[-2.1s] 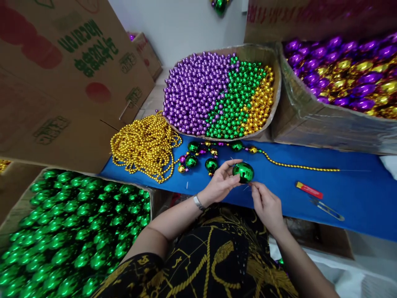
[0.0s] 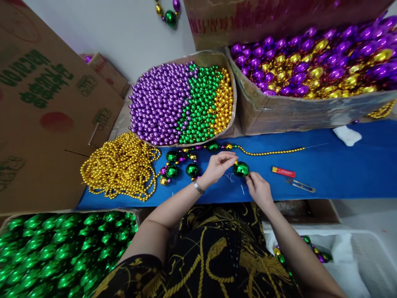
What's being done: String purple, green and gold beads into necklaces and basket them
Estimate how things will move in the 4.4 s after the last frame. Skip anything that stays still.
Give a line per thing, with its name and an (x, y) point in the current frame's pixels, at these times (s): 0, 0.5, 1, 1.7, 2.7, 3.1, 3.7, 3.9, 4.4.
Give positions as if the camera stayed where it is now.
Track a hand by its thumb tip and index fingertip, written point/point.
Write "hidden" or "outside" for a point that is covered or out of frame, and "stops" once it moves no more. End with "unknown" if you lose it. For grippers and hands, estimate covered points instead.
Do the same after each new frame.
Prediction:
large green bead: (241, 169) (247, 170) (249, 160) (247, 160) (247, 166) (245, 169) stops
small gold bead: (236, 163) hidden hidden hidden (257, 172) (257, 174) (258, 176) stops
large purple oval bead: hidden hidden hidden hidden (243, 111) (229, 124) (247, 123) (244, 128) (234, 130)
long beading needle: hidden hidden hidden hidden (254, 148) (244, 152) (256, 154) (255, 158) (250, 158)
left hand: (238, 159)/(238, 159) (269, 137)/(272, 138) (305, 73)/(308, 69) (317, 61)/(322, 53) (240, 107)/(245, 102) (227, 121)/(229, 114) (247, 121)/(247, 117) (243, 124)/(245, 123) (228, 122)/(238, 130)
right hand: (248, 176)/(246, 176) (255, 161)/(248, 158) (262, 160)/(254, 154) (258, 164)/(250, 159) (263, 171)/(255, 168) (256, 173)/(249, 168) (266, 177)/(258, 170) (265, 178)/(257, 171) (261, 178)/(253, 171)

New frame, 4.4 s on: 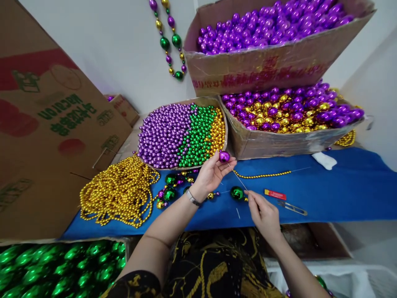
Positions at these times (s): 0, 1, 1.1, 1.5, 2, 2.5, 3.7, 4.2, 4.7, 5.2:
purple, green and gold bead necklace: (185, 184) (185, 184) (185, 184) (185, 184) (185, 184) (185, 184) (194, 184) (198, 184) (202, 182) (204, 186)
large green bead: (237, 194) (234, 193) (234, 193) (234, 194) (232, 193) (233, 194) (232, 181) (232, 181) (237, 190) (226, 186)
large purple oval bead: (224, 156) (224, 170) (224, 172) (237, 186) (235, 186) (235, 187) hidden hidden (245, 196) (223, 190)
long beading needle: (240, 180) (237, 184) (236, 185) (231, 176) (229, 178) (228, 178) hidden hidden hidden hidden
left hand: (219, 150)/(228, 156) (221, 169)/(225, 167) (222, 172)/(227, 168) (201, 151)/(204, 153) (213, 162)/(215, 158) (215, 166)/(213, 162) (251, 206)/(253, 207) (242, 196)/(242, 200) (245, 176)/(245, 180) (234, 168)/(233, 172)
right hand: (250, 198)/(243, 192) (242, 197)/(237, 192) (241, 196)/(236, 192) (242, 196)/(238, 194) (240, 197)/(235, 194) (240, 199)/(235, 196) (254, 202)/(252, 202) (313, 178)/(314, 181) (299, 173)/(293, 170) (277, 174)/(268, 162)

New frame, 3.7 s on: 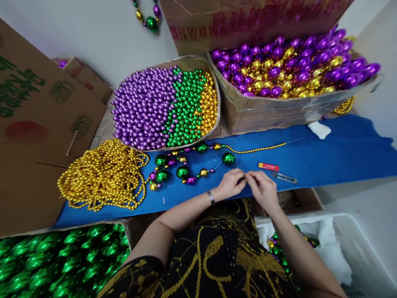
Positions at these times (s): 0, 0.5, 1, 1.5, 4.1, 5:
purple, green and gold bead necklace: (186, 164) (191, 163) (195, 161) (197, 165) (189, 187) (189, 178)
large green bead: (228, 158) (228, 158) (233, 166) (222, 164) (201, 186) (203, 173)
large purple oval bead: hidden hidden (241, 172) (218, 168) hidden hidden
left hand: (246, 180)/(248, 181) (238, 172)/(237, 176) (242, 151)/(241, 156) (230, 143)/(229, 148) (251, 149)/(245, 157) (228, 148)/(242, 135)
right hand: (250, 176)/(248, 177) (310, 149)/(310, 151) (294, 145)/(289, 142) (278, 147)/(268, 134) unknown

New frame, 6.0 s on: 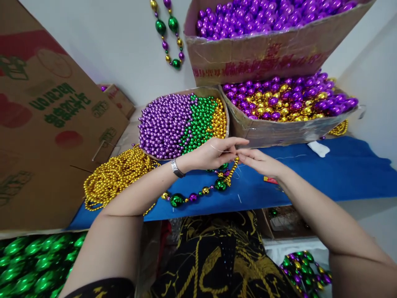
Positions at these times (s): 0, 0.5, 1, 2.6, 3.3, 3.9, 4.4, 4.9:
purple, green and gold bead necklace: (206, 184) (207, 184) (205, 185) (207, 177) hidden hidden (203, 152) (215, 174)
large green bead: (221, 185) (222, 186) (222, 185) (223, 158) hidden hidden (194, 111) (221, 167)
small gold bead: hidden hidden hidden hidden hidden hidden (198, 87) (225, 153)
large purple oval bead: (228, 173) (227, 175) (226, 176) (224, 151) hidden hidden (204, 65) (228, 142)
small green bead: hidden hidden hidden hidden hidden hidden (210, 33) (233, 128)
left hand: (237, 157)/(254, 144) (232, 158)/(248, 152) (233, 161)/(244, 155) (213, 133)/(215, 142) unknown
right hand: (238, 156)/(231, 161) (237, 161)/(234, 167) (239, 158)/(235, 157) (268, 122)/(250, 124) unknown

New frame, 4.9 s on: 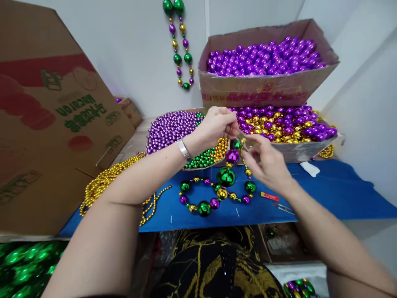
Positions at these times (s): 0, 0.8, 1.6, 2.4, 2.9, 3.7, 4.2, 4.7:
purple, green and gold bead necklace: (220, 182) (215, 184) (218, 187) (212, 189) (216, 189) (209, 192) stops
large green bead: (226, 176) (226, 177) (230, 176) (220, 184) (225, 179) (219, 188) stops
large purple oval bead: (232, 156) (223, 166) hidden (217, 174) (219, 175) (222, 176) stops
left hand: (243, 115)/(237, 122) (228, 150)/(223, 155) (234, 152)/(230, 156) (226, 151)/(223, 157) (228, 161)/(225, 166) (221, 174)/(219, 179) (221, 172)/(218, 172) (216, 178)/(225, 177)
right hand: (247, 147)/(244, 137) (231, 160)/(228, 153) (238, 165)/(237, 169) (225, 174)/(224, 169) (229, 179)/(228, 173) (234, 172)/(235, 176) (226, 173)/(226, 176) (227, 175)/(229, 179)

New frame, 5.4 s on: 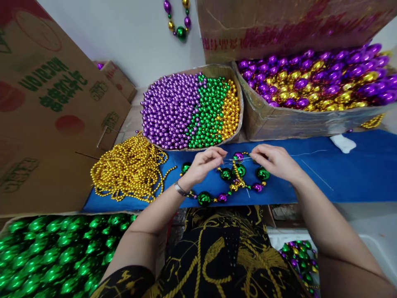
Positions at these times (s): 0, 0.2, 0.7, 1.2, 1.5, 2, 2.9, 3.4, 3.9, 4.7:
purple, green and gold bead necklace: (225, 178) (221, 178) (221, 179) (227, 179) (225, 178) (226, 179) (224, 179) (226, 179) (235, 178) (235, 177)
large green bead: (226, 174) (225, 173) (225, 172) (229, 172) (228, 173) (228, 174) (228, 173) (230, 173) (252, 176) (247, 179)
left hand: (222, 161)/(221, 165) (214, 157)/(212, 163) (220, 154)/(224, 157) (234, 154)/(235, 158) (231, 153)/(231, 156) (233, 157)/(233, 162) (228, 153)/(224, 160) (231, 157)/(226, 164) (264, 176)/(266, 159) (264, 174)/(268, 163)
right hand: (250, 156)/(253, 160) (265, 146)/(259, 156) (259, 154)/(256, 160) (239, 142)/(235, 137) (236, 159)/(233, 157) (227, 159)/(224, 158) (267, 149)/(260, 155) (249, 163)/(250, 162) (278, 148)/(270, 156) (305, 190)/(298, 185)

